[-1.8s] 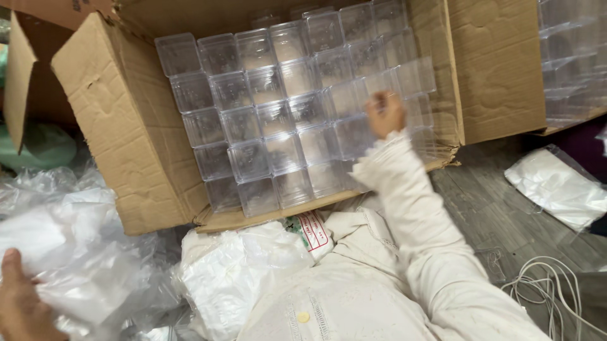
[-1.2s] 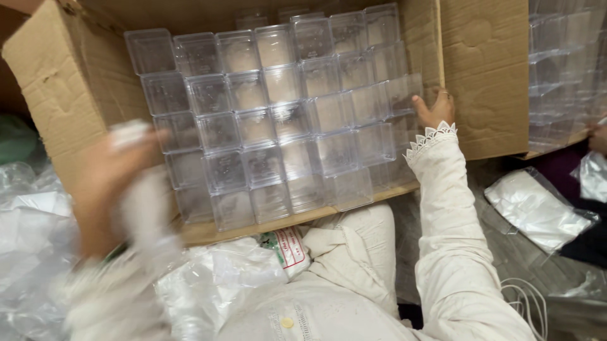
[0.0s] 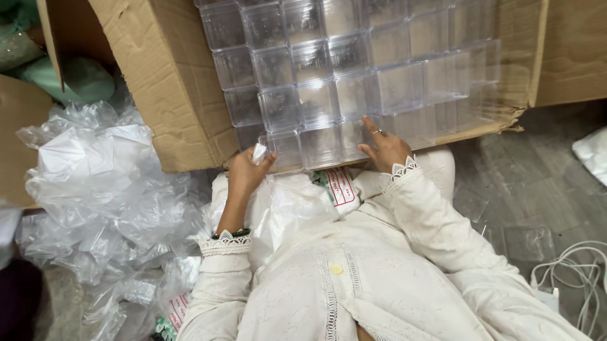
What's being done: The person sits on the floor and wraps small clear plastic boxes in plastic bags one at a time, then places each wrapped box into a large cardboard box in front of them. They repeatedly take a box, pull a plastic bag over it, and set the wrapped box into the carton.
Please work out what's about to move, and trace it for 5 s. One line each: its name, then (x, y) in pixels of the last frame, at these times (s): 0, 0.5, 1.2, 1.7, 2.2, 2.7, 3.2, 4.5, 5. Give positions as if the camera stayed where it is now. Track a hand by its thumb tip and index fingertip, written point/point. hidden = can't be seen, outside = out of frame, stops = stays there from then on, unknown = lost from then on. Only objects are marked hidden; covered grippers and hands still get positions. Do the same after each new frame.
bunch of clear plastic bags: (270, 204) (275, 208) (282, 193) (280, 200) (263, 231) (279, 201) (284, 220) outside outside
pile of bagged clear boxes: (104, 194) (104, 194) (104, 194) (104, 194) (104, 194) (104, 194) (104, 194) (104, 194) (85, 233)
red and green printed plastic packet: (175, 317) (175, 317) (175, 317) (175, 317) (175, 317) (175, 317) (175, 317) (175, 317) (165, 333)
small clear plastic box: (283, 150) (283, 148) (283, 148) (283, 148) (283, 148) (287, 147) (294, 188) (225, 269) hidden
left hand: (275, 156)/(265, 159) (274, 153)/(261, 142) (264, 156)/(266, 158) (272, 171)/(273, 170) (247, 198)/(252, 193) (269, 151)/(270, 147) (273, 175)/(278, 177) (226, 308)/(205, 317) (198, 307)/(142, 305)
right hand: (362, 148)/(367, 115) (350, 148)/(359, 127) (281, 170)/(281, 155) (284, 168)/(283, 169) (309, 181)/(308, 176) (308, 134)/(309, 130) (320, 163)/(319, 163) (233, 264)/(240, 244) (239, 249)/(215, 249)

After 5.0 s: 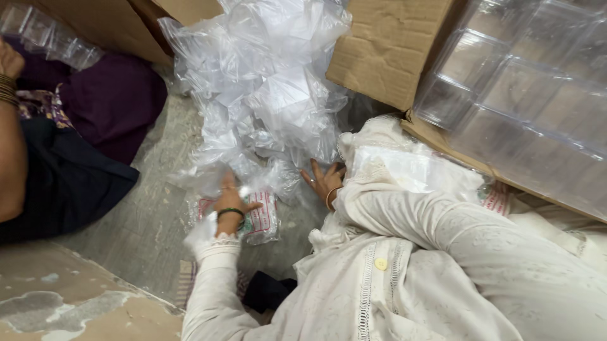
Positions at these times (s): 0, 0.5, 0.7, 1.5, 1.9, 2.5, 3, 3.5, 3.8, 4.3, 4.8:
bunch of clear plastic bags: (201, 235) (253, 194) (254, 182) (306, 157) (290, 167) (487, 181) (485, 215) (474, 213) (462, 216) (435, 181) (433, 203)
pile of bagged clear boxes: (261, 99) (261, 81) (259, 67) (260, 52) (270, 49) stops
red and green printed plastic packet: (242, 213) (247, 200) stops
small clear plastic box: hidden hidden hidden hidden hidden hidden (576, 174) (576, 174) (576, 174) (514, 148) (476, 187)
left hand: (262, 206)/(225, 173) (299, 170)/(258, 146) (300, 157)/(266, 137) (308, 127)/(293, 118) (288, 129)/(280, 124) (493, 147)/(487, 154) (527, 176)/(524, 165) (508, 182)/(503, 172) (481, 190)/(475, 195) (484, 121)/(484, 119) (465, 156)/(456, 160)
right hand: (323, 184)/(303, 169) (326, 153)/(307, 143) (327, 145)/(311, 134) (324, 113)/(321, 99) (333, 164)/(333, 144) (462, 212)/(482, 180) (552, 195)/(549, 182) (522, 192)/(516, 188) (525, 199)/(518, 200) (542, 146)/(545, 144) (502, 182)/(500, 183)

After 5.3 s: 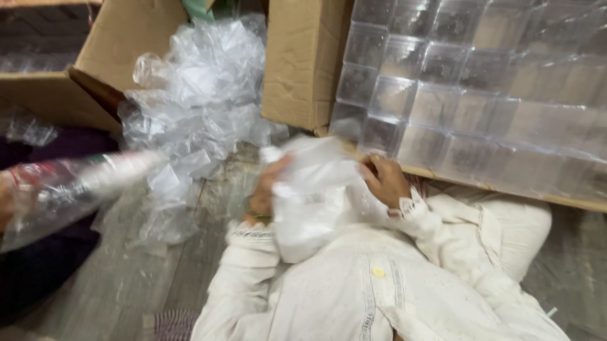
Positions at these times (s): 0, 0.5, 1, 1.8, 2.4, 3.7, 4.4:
bunch of clear plastic bags: (305, 213) (255, 200) (342, 186) (379, 201) (373, 214) (370, 208) (226, 155)
small clear plastic box: (318, 163) (242, 133) (252, 143) hidden hidden hidden hidden
small clear plastic box: hidden hidden hidden (422, 147) (422, 147) (417, 190) (222, 118)
left hand: (292, 187)/(290, 159) (250, 155)/(243, 159) (337, 141)/(337, 135) (391, 168)/(389, 167) (397, 183)/(393, 191) (385, 187)/(386, 189) (207, 110)/(205, 131)
right hand: (359, 169)/(365, 169) (369, 178)/(368, 172) outside (417, 166)/(412, 159) (411, 197)/(410, 199) (438, 185)/(436, 190) (576, 154)/(603, 154)

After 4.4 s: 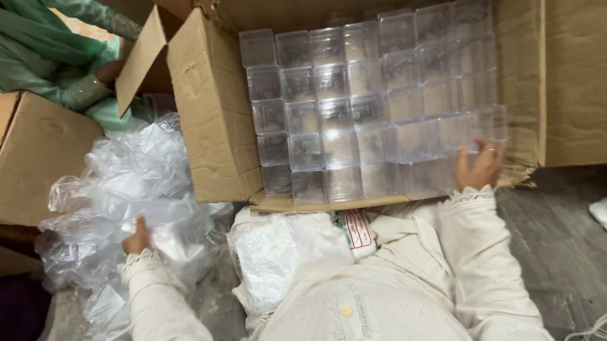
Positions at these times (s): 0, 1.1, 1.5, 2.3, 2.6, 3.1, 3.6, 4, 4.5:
bunch of clear plastic bags: (175, 248) (303, 253) (312, 237) (309, 258) (298, 252) (310, 255) (298, 291) (208, 244) (296, 223)
small clear plastic box: (308, 187) (321, 191) (320, 186) (320, 186) (320, 186) (325, 220) (329, 242) (171, 200) hidden
left hand: (143, 210)/(146, 232) (311, 198)/(301, 201) (305, 197)/(305, 182) (303, 228)/(310, 233) (283, 198)/(286, 193) (304, 204)/(306, 206) (294, 235)/(306, 234) (152, 205)/(165, 207) (253, 195)/(255, 176)
right hand: (461, 148)/(478, 142) (359, 194)/(372, 181) (320, 212)/(316, 198) (335, 218)/(335, 225) (343, 190)/(342, 185) (343, 202)/(344, 205) (304, 222)/(306, 222) (321, 214)/(323, 215) (286, 211)/(288, 201)

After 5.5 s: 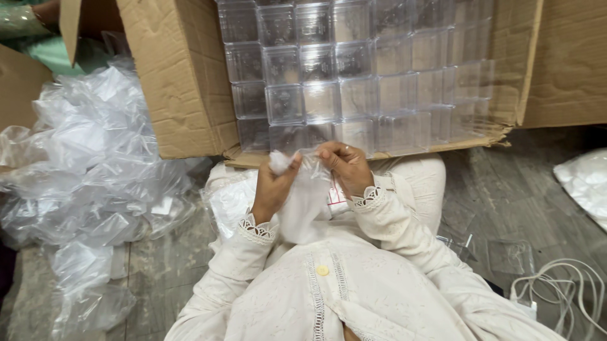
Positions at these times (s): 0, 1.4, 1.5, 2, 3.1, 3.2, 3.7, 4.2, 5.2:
bunch of clear plastic bags: (302, 197) (328, 210) (322, 219) (162, 178) (313, 194) (297, 193) (293, 187) (293, 208) (304, 207)
small clear plastic box: (321, 135) (365, 186) (373, 193) (107, 134) hidden hidden hidden hidden hidden
small clear plastic box: hidden hidden hidden hidden (338, 143) (318, 139) (287, 139) (287, 139) (320, 153)
left hand: (301, 158)/(301, 167) (338, 175)/(343, 184) (332, 182)/(341, 182) (106, 136)/(105, 142) (318, 152)/(317, 149) (300, 148)/(298, 147) (291, 147)/(290, 147) (300, 167)/(303, 176) (295, 155)/(300, 160)
right hand: (328, 155)/(323, 152) (360, 151)/(359, 155) (337, 154)/(336, 157) (320, 161)/(320, 160) (355, 149)/(362, 137) (330, 151)/(340, 135) (315, 159)/(304, 144) (313, 166)/(314, 171) (343, 148)/(344, 156)

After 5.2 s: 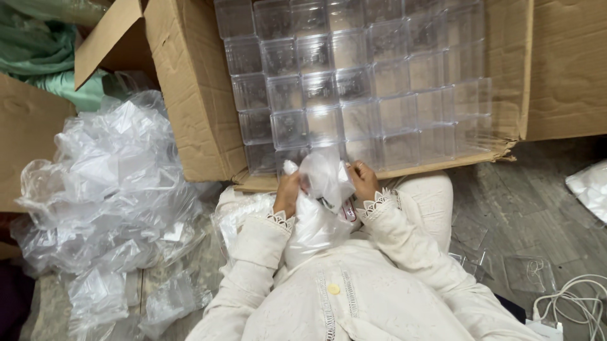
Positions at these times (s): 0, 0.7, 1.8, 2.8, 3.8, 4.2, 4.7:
bunch of clear plastic bags: (311, 227) (248, 236) (236, 95) (214, 156) (278, 217) (287, 229) (286, 232)
large cardboard carton of clear boxes: (356, 81) (356, 81) (337, 87) (353, 92) (359, 93) stops
small clear plastic box: (324, 173) (196, 160) hidden hidden hidden hidden hidden
left hand: (301, 176)/(306, 181) (202, 192)/(183, 170) (248, 39)/(219, 41) (232, 109)/(204, 107) (253, 165)/(253, 155) (274, 196)/(274, 192) (274, 197)/(276, 200)
right hand: (347, 168)/(348, 175) (291, 188)/(294, 190) (433, 8)/outside (478, 90)/(526, 39) (375, 175)/(379, 151) (286, 204)/(284, 192) (293, 198)/(289, 196)

